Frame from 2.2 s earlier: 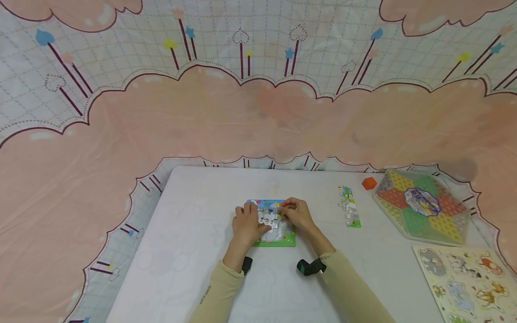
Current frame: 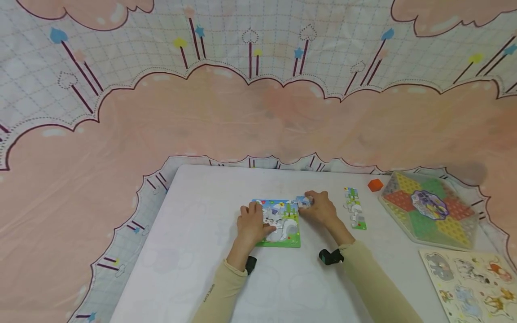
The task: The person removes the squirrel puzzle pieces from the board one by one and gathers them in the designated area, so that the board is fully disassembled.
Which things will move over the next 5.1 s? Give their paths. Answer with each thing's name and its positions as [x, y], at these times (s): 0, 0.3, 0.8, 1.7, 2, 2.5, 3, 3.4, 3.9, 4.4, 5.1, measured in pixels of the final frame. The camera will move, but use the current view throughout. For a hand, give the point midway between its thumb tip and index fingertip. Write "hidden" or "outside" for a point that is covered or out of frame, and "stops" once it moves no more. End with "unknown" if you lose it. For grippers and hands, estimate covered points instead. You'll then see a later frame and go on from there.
blue sky puzzle piece with squirrel ear: [304, 202] [303, 202] [317, 196] [334, 191] stops
white squirrel face puzzle piece: [276, 221] [276, 221] [276, 221] [276, 221] [276, 221] [276, 221] [276, 221] [276, 221] [273, 220] [274, 217] [324, 204]
right hand: [297, 202] [296, 203] [311, 197] [328, 192] [328, 192] [329, 192] [329, 191] [293, 203] [271, 219] [272, 214] [322, 197]

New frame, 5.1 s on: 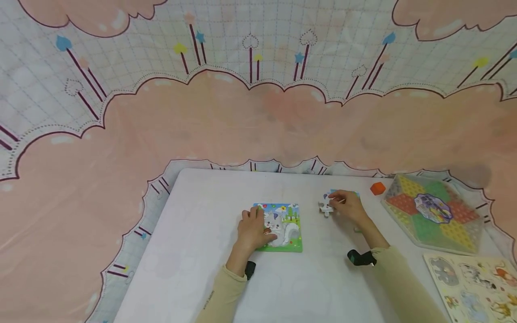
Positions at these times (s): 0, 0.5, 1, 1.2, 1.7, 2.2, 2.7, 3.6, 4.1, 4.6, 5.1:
white squirrel face puzzle piece: [326, 207] [339, 208] stops
right hand: [324, 200] [338, 203] [339, 204] [339, 204] [334, 206] [332, 209] [332, 210] [288, 222] [275, 239] [276, 239] [284, 229]

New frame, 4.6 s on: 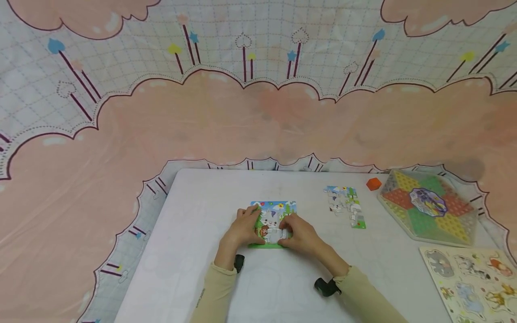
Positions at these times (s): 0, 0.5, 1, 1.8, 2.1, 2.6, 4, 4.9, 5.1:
white squirrel body puzzle piece: [274, 236] [279, 231] [321, 222] [337, 221] stops
right hand: [273, 237] [281, 226] [323, 216] [336, 217] [335, 224] [335, 224] [279, 215] [258, 217] [258, 216]

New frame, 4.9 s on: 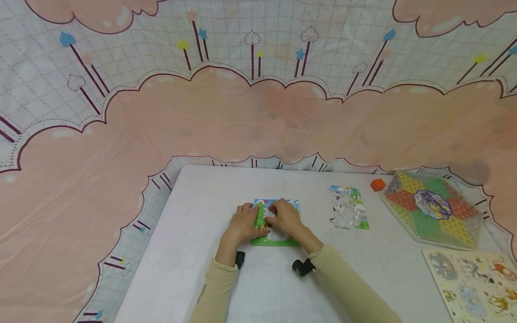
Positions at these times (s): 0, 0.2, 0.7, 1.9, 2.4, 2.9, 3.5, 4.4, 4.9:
treetop and sky corner puzzle piece: [263, 207] [263, 207] [264, 206] [317, 189] [324, 190] stops
right hand: [262, 215] [261, 214] [263, 211] [315, 192] [319, 193] [318, 195] [311, 201] [309, 199] [290, 202]

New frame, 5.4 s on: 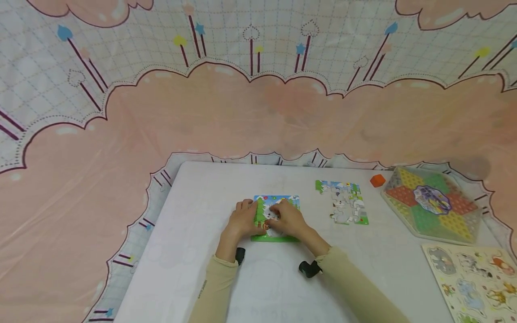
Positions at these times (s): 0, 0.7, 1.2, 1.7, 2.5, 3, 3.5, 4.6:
green tree and acorn puzzle piece: [262, 216] [263, 215] [267, 212] [277, 210] [294, 207] [309, 201] [317, 201] [322, 198]
right hand: [262, 217] [263, 214] [269, 209] [278, 208] [293, 202] [308, 197] [317, 196] [320, 198]

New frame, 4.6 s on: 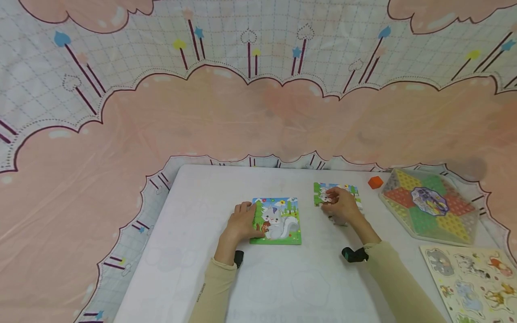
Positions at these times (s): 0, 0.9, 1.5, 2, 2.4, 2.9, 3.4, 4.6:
grass and tree trunk corner puzzle piece: [260, 229] [260, 229] [260, 229] [260, 229] [260, 229] [260, 229] [260, 231] [287, 217]
right hand: [318, 200] [318, 201] [318, 202] [318, 202] [312, 202] [271, 219] [256, 229] [283, 209]

